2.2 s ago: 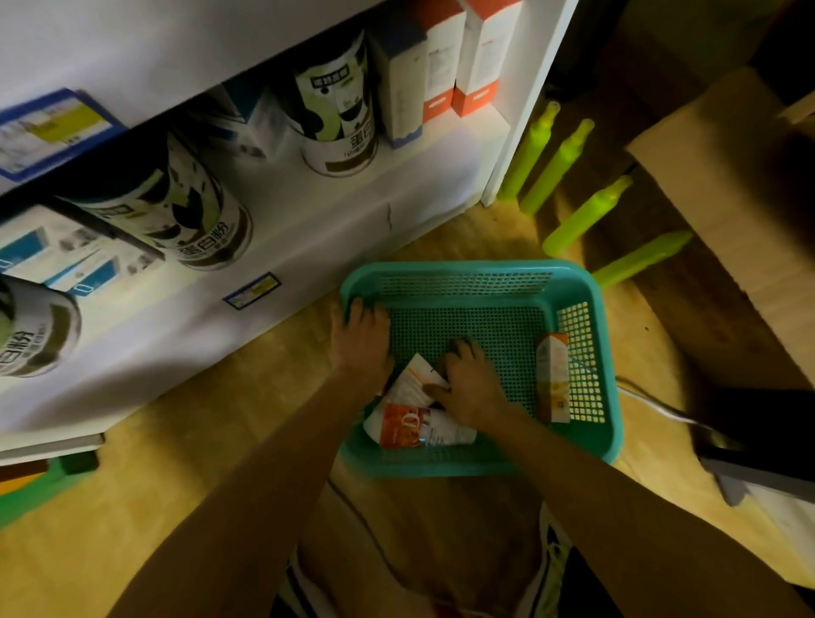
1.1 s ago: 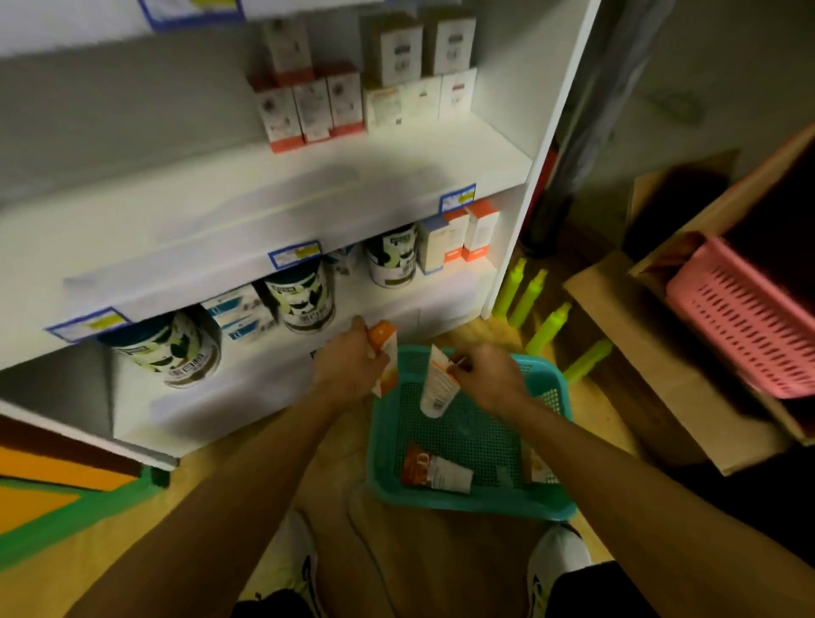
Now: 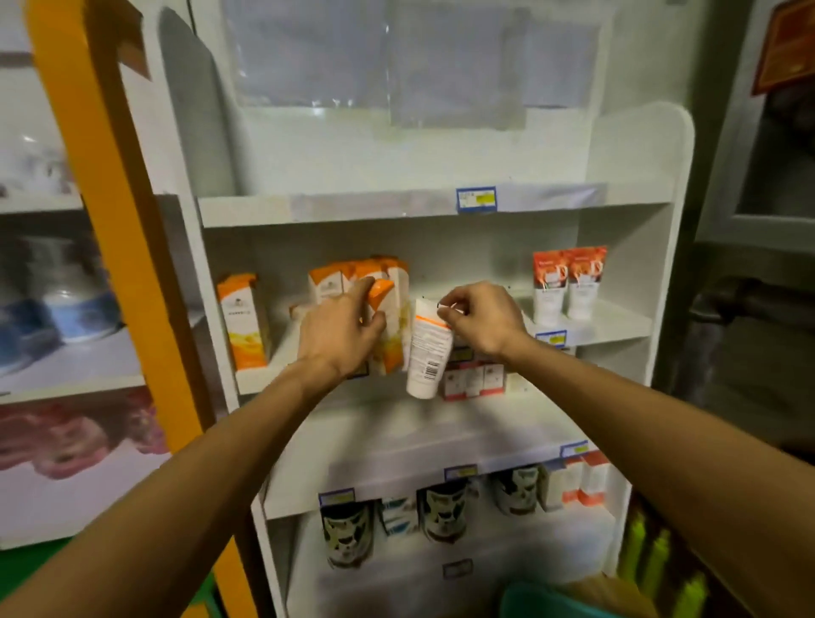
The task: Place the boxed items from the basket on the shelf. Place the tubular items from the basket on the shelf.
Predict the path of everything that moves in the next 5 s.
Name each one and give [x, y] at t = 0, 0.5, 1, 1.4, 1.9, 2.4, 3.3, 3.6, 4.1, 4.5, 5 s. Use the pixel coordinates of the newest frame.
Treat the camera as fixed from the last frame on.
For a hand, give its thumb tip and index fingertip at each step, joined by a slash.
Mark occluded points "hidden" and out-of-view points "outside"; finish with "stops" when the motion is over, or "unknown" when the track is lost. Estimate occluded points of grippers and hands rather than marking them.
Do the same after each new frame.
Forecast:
orange and white tube: [428, 349] [395, 302] [394, 299] [403, 285] stops
orange and white tube: outside outside outside outside outside outside outside outside outside [533, 588] [488, 481]
orange and white box: [383, 326] [345, 306] [344, 302] [340, 300] stops
orange and white box: outside outside outside outside outside outside outside outside outside outside [549, 500]
left hand: [383, 308]/[374, 274] [346, 281]/[338, 260] [351, 285]/[331, 253] [359, 288]/[345, 253] [453, 390]/[447, 352] [575, 613]/[575, 572] outside outside outside [552, 614]/[535, 577] [504, 487]/[480, 460]
right hand: [440, 308]/[440, 308] [396, 264]/[397, 267] [385, 261]/[395, 259] [398, 281]/[412, 259] [509, 399]/[527, 367] outside/[642, 590] outside outside outside outside [536, 509]/[555, 489]

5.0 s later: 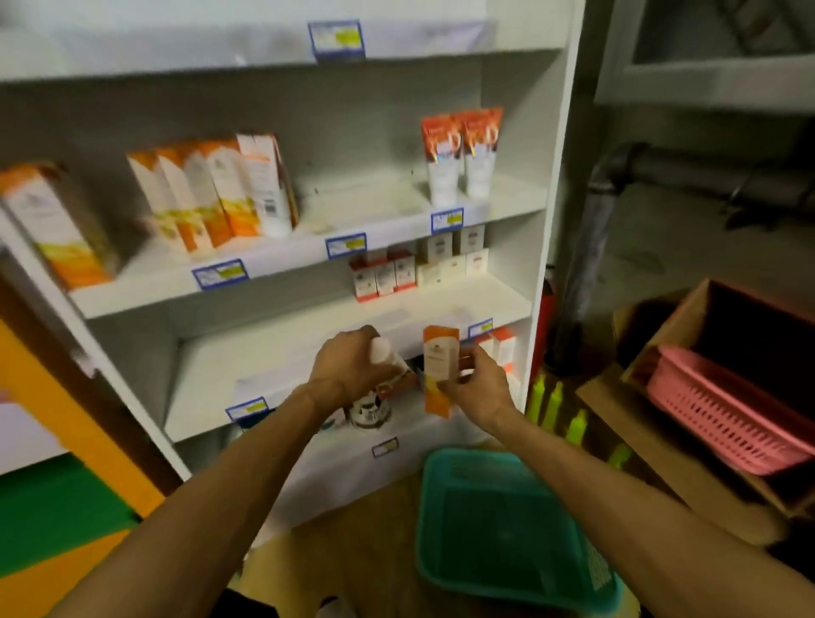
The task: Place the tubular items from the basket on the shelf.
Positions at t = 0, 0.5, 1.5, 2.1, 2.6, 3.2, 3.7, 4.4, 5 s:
orange and white tube: [390, 364] [278, 254] [208, 189] [208, 186] [205, 186] [260, 184] [375, 171] [400, 159] [400, 159]
orange and white box: [441, 370] [343, 268] [242, 176] [251, 178] [256, 167] stops
left hand: [403, 367]/[380, 346] [285, 240]/[262, 252] [232, 215]/[211, 193] [225, 219]/[175, 185] [224, 199]/[193, 198] [264, 199]/[252, 191] [380, 181]/[365, 173] [386, 182]/[358, 161] [269, 228]/[260, 216]
right hand: [435, 381]/[452, 360] [353, 287]/[373, 249] [249, 201]/[258, 164] [258, 204]/[275, 180] [269, 208]/[286, 195] [328, 187]/[337, 165] [436, 204]/[436, 208] [441, 222]/[440, 207] [318, 203]/[329, 176]

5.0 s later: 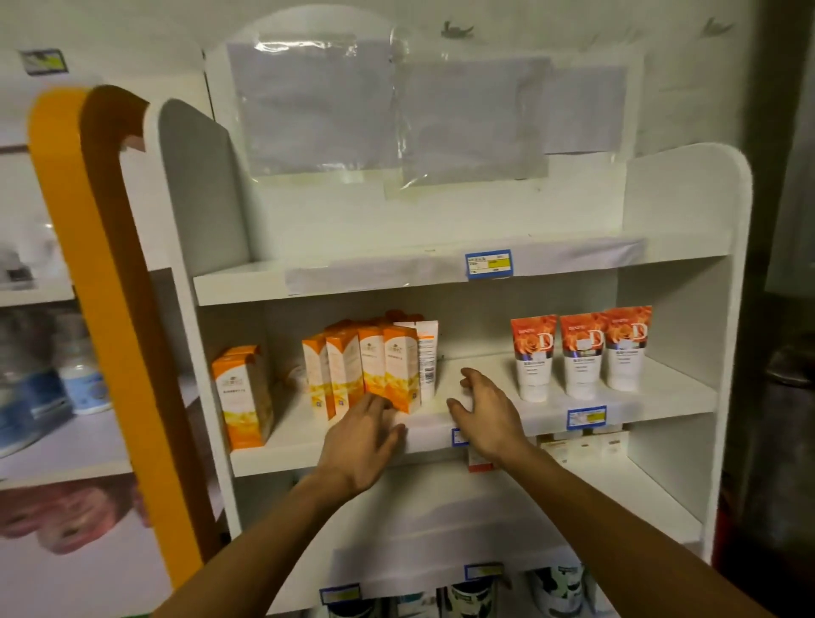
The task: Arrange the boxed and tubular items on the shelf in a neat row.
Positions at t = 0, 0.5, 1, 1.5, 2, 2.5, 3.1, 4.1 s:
orange and white tube: [427, 359] [425, 348] [437, 360] [462, 358] [477, 359] [491, 356] stops
orange and white box: [401, 370] [400, 364] [405, 364] [415, 359] [422, 358] [427, 364] [392, 363] [327, 385]
left hand: [403, 421]/[396, 404] [409, 394]/[390, 392] [413, 391]/[390, 390] [427, 380]/[396, 358] [434, 385]/[404, 370] [447, 390]/[411, 378] [410, 387]/[376, 380] [282, 399]/[275, 376]
right hand: [450, 397]/[463, 368] [419, 371]/[425, 356] [435, 373]/[448, 357] [448, 390]/[465, 357] [459, 390]/[482, 370] [475, 384]/[509, 366] [474, 379]/[506, 394] [337, 392]/[345, 372]

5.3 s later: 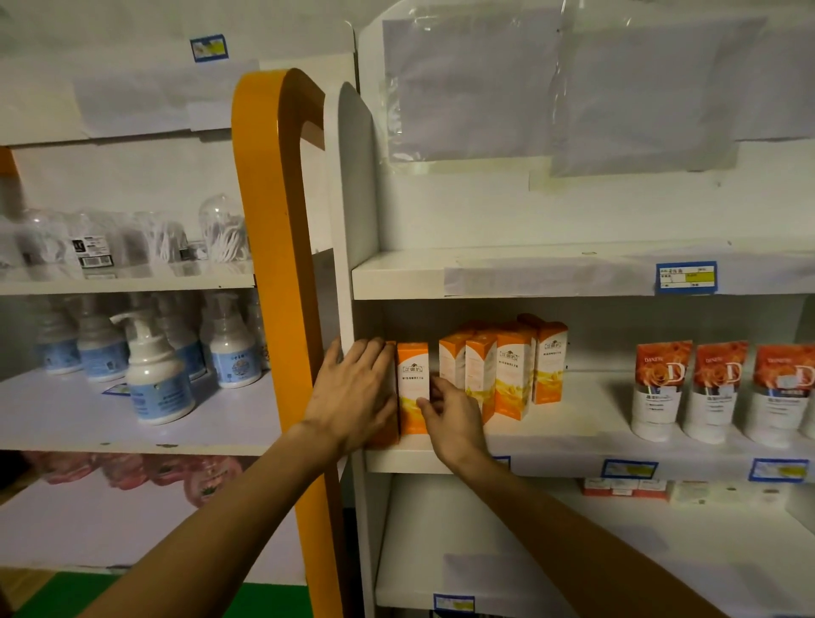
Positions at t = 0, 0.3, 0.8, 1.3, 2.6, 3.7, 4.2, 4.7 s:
orange and white box: [451, 363] [451, 363] [451, 363] [448, 382] [422, 395] [414, 398] stops
left hand: [403, 390]/[394, 338] [412, 390]/[398, 332] [414, 393]/[401, 333] [416, 380]/[399, 340] [416, 394]/[393, 321] [400, 387]/[401, 331] [398, 385]/[401, 327] [419, 383]/[410, 334]
right hand: [417, 396]/[424, 375] [416, 393]/[420, 375] [455, 344]/[453, 317] [441, 362]/[429, 330] [412, 369]/[415, 341] [414, 403]/[423, 373] [404, 412]/[422, 375] [434, 386]/[438, 336]

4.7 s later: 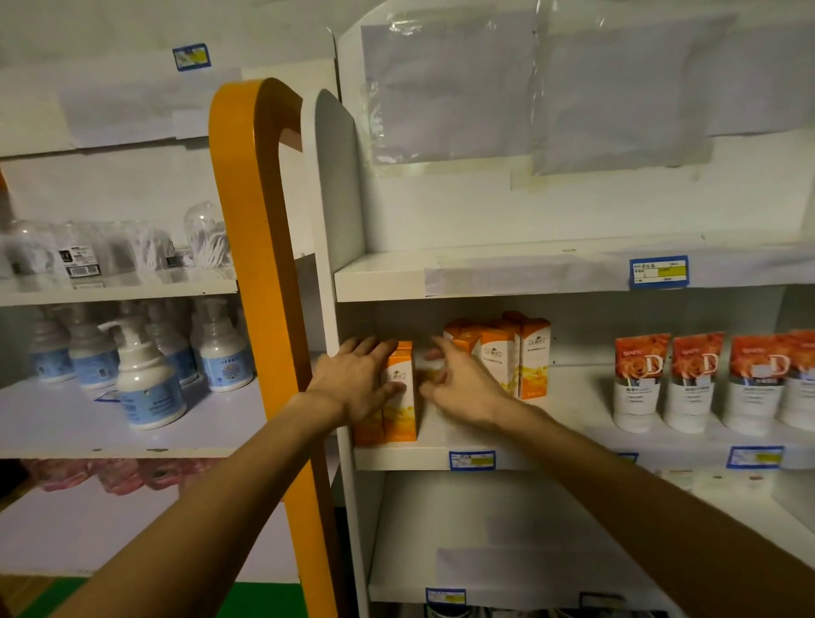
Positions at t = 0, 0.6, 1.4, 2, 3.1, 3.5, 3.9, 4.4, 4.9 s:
orange and white box: [465, 347] [462, 383] [431, 382] [431, 379] [431, 379] [431, 379] [431, 379] hidden hidden
orange and white box: [497, 361] [497, 361] [497, 361] [500, 372] [481, 378] [451, 392] [446, 391] [431, 393] [431, 393]
left hand: [405, 383]/[396, 335] [404, 395]/[395, 335] [400, 400]/[396, 337] [413, 371]/[383, 313] [428, 403]/[425, 331] [437, 389]/[425, 331] [432, 391]/[425, 331] [425, 377]/[425, 332] [426, 381]/[428, 334]
right hand: [419, 385]/[423, 335] [464, 360]/[448, 327] [424, 360]/[428, 332] [456, 340]/[457, 316] [483, 351]/[476, 325] [451, 370]/[448, 339] [448, 377]/[454, 359] [425, 415]/[443, 369] [482, 351]/[471, 324]

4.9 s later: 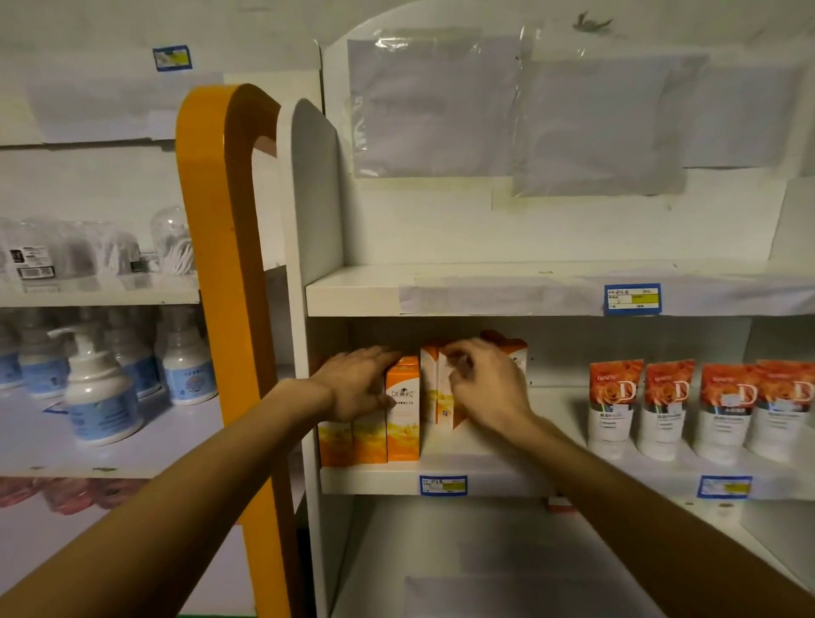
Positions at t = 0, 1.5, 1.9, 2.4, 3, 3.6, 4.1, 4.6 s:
pair of orange and white boxes: [439, 384] [451, 387] [473, 383] [464, 357] [460, 362] [469, 379] [479, 393] [481, 391]
left hand: [397, 401]/[402, 352] [408, 400]/[400, 357] [409, 402]/[401, 361] [414, 381]/[400, 356] [409, 375]/[400, 358] [411, 372]/[398, 360] [450, 392]/[439, 354] [459, 382]/[440, 352]
right hand: [455, 372]/[446, 343] [437, 386]/[443, 348] [455, 383]/[460, 344] [443, 350]/[454, 333] [436, 359]/[442, 332] [440, 369]/[446, 350] [447, 387]/[447, 343] [466, 414]/[463, 334]

